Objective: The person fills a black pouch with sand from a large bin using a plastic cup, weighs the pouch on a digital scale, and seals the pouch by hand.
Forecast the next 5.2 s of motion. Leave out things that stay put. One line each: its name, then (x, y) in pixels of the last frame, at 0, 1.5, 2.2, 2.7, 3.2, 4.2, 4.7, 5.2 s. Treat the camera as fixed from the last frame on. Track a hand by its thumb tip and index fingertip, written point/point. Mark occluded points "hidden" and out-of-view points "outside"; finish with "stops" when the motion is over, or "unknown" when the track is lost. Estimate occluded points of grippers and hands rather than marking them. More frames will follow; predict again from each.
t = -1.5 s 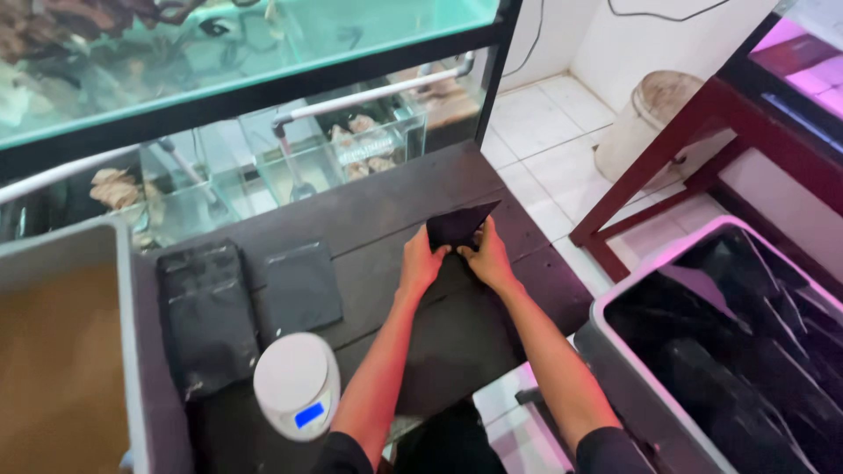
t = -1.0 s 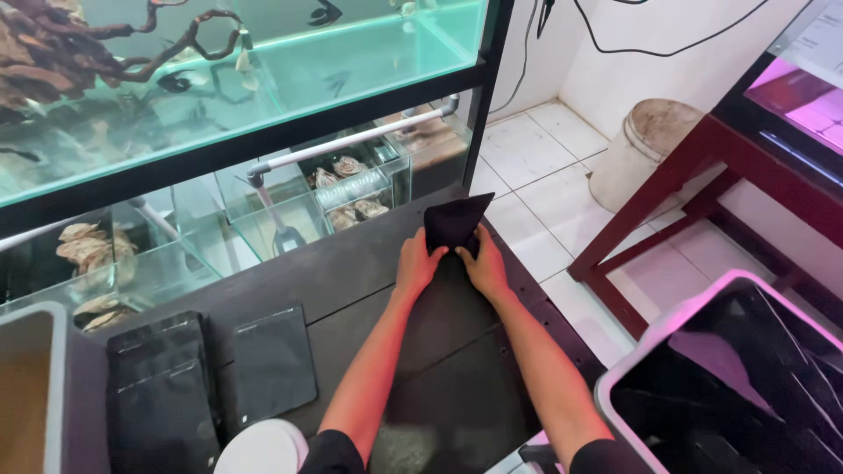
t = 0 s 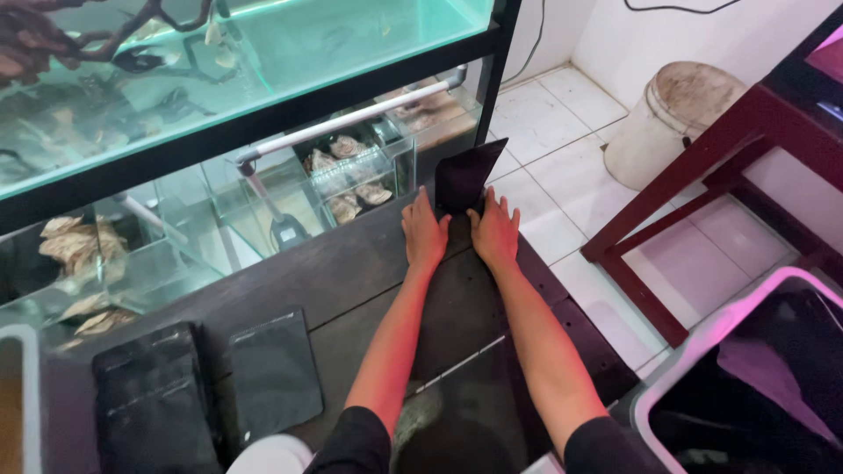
black pouch with silver lining: (274, 373) (274, 373) (229, 415) outside outside outside outside outside
left hand: (449, 218)/(423, 188) outside outside outside outside outside outside outside
right hand: (468, 210)/(489, 188) (311, 397)/(301, 373) (298, 408)/(297, 411) outside/(322, 399) outside outside outside outside

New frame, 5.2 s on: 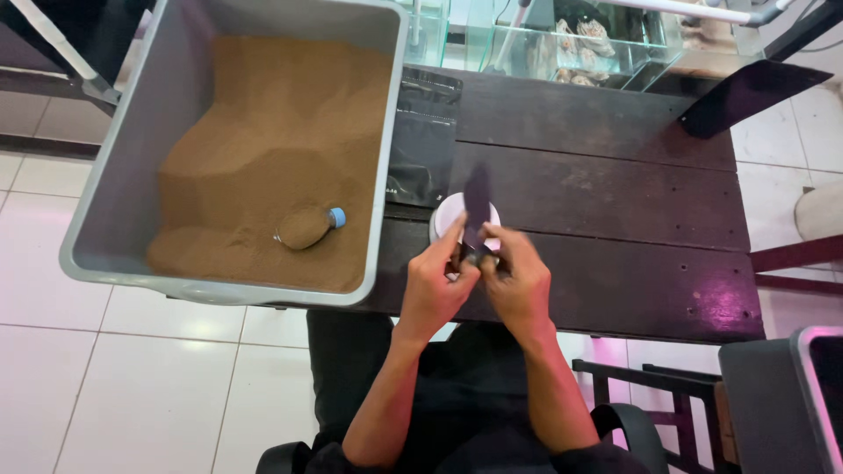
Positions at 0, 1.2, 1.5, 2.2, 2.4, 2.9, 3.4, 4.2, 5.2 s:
black pouch with silver lining: (477, 215) (484, 226) (489, 239) (500, 249) (513, 247) (497, 243) (503, 243) (482, 251) (211, 169)
left hand: (465, 261)/(465, 214) (470, 248)/(438, 202) (444, 229)/(418, 200) (443, 228)/(433, 227) (446, 236)/(443, 234) (423, 233)/(431, 242) (412, 223)/(416, 220) (507, 288)/(469, 207) (244, 176)/(168, 131)
right hand: (490, 252)/(483, 230) (514, 293)/(521, 244) (525, 302)/(534, 253) (529, 293)/(533, 276) (561, 267)/(553, 259) (535, 307)/(535, 274) (555, 285)/(550, 265) (480, 293)/(505, 221) (349, 226)/(348, 213)

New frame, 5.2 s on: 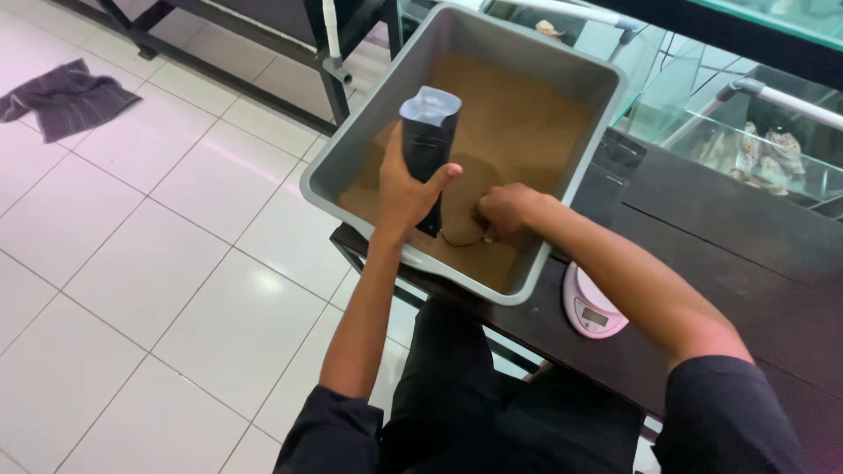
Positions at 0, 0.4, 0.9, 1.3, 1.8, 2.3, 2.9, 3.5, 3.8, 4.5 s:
black pouch with silver lining: (428, 151) (442, 158) (451, 178) (447, 168) (443, 147) (454, 159) (445, 160) (438, 149) (442, 153) (433, 147)
clear bottle scoop with blue cap: (468, 224) (500, 191) (522, 149) (510, 129) (477, 238) (541, 163) (524, 114) (473, 219) (518, 157) (506, 115)
left hand: (462, 165)/(413, 113) (476, 176)/(430, 113) (476, 210)/(462, 145) (479, 195)/(453, 137) (475, 164)/(422, 101) (484, 192)/(453, 121) (474, 185)/(444, 122) (467, 169)/(424, 109) (469, 181)/(432, 115) (462, 168)/(420, 110)
right hand: (490, 238)/(491, 227) (523, 207)/(521, 183) (540, 163)/(540, 136) (539, 145)/(532, 106) (492, 253)/(499, 235) (566, 170)/(550, 150) (548, 132)/(531, 93) (486, 239)/(482, 228) (538, 173)/(527, 147) (527, 122)/(513, 105)

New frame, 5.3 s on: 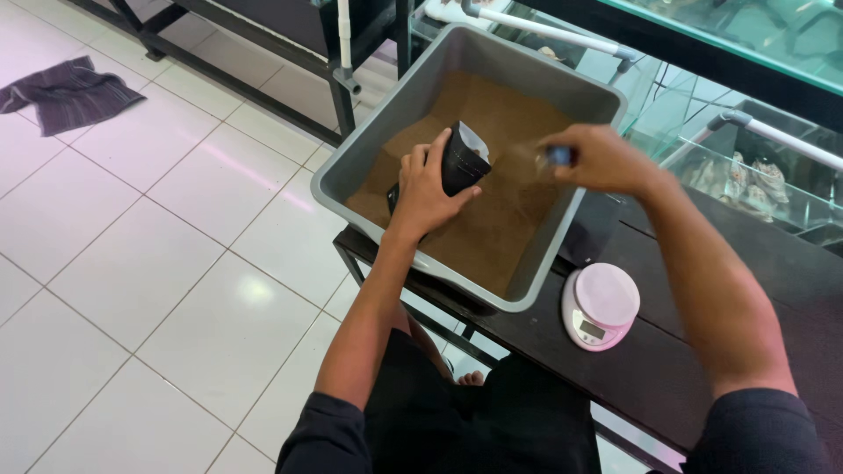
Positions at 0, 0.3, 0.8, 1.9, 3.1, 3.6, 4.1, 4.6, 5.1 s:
clear bottle scoop with blue cap: (533, 159) (511, 138) (503, 201) (496, 130) (538, 124) (516, 143) (485, 236) (524, 128) (512, 139)
left hand: (479, 192)/(447, 127) (483, 208)/(460, 139) (477, 187)/(443, 126) (484, 204)/(458, 138) (482, 199)/(455, 134) (481, 192)/(446, 130) (481, 187)/(444, 125) (482, 198)/(458, 138) (477, 177)/(435, 121)
right hand: (554, 170)/(540, 147) (542, 151)/(527, 117) (522, 197)/(519, 190) (530, 144)/(517, 114) (564, 144)/(555, 109) (541, 150)/(531, 135) (497, 244)/(484, 235) (552, 146)/(541, 105) (533, 148)/(523, 130)

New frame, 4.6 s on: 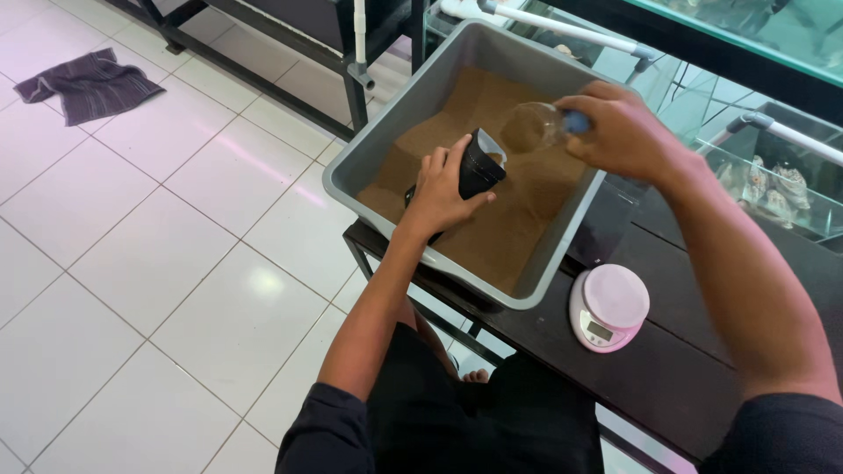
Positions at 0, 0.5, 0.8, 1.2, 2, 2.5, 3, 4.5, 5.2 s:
black pouch with silver lining: (470, 171) (461, 154) (449, 149) (467, 162) (471, 173) (468, 167) (472, 168) (481, 176) (661, 262)
clear bottle scoop with blue cap: (539, 126) (526, 137) (482, 222) (530, 186) (532, 132) (488, 234) (547, 116) (484, 227) (484, 227)
left hand: (494, 196)/(471, 135) (489, 175)/(449, 117) (480, 160)/(429, 108) (494, 185)/(459, 123) (494, 193)/(466, 133) (494, 187)/(460, 126) (493, 186)/(465, 131) (459, 159)/(450, 120) (639, 241)/(648, 226)
right hand: (566, 145)/(557, 104) (547, 147)/(538, 128) (488, 231)/(487, 223) (548, 198)/(539, 177) (556, 149)/(545, 127) (494, 248)/(494, 237) (574, 129)/(565, 99) (511, 185)/(518, 182) (699, 282)/(703, 282)

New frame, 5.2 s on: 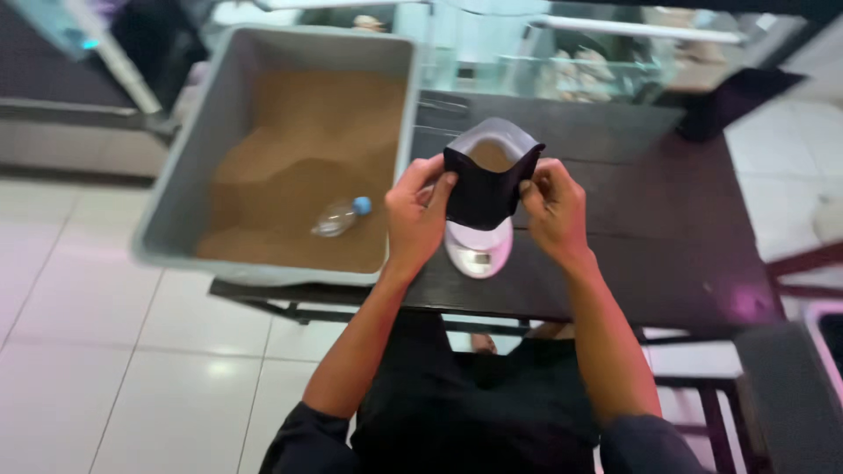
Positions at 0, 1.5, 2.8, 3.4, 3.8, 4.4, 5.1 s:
black pouch with silver lining: (487, 180) (569, 272) (488, 213) (489, 217) (489, 217) (489, 217) (444, 202)
left hand: (452, 173)/(452, 156) (537, 266)/(547, 258) (458, 224)/(462, 216) (431, 235)/(436, 227) (432, 235)/(437, 227) (446, 221)/(443, 203) (414, 213)/(417, 212)
right hand: (527, 183)/(530, 181) (579, 285)/(580, 283) (505, 229)/(506, 225) (534, 233)/(529, 226) (532, 233)/(527, 226) (518, 225)/(520, 218) (462, 244)/(492, 183)

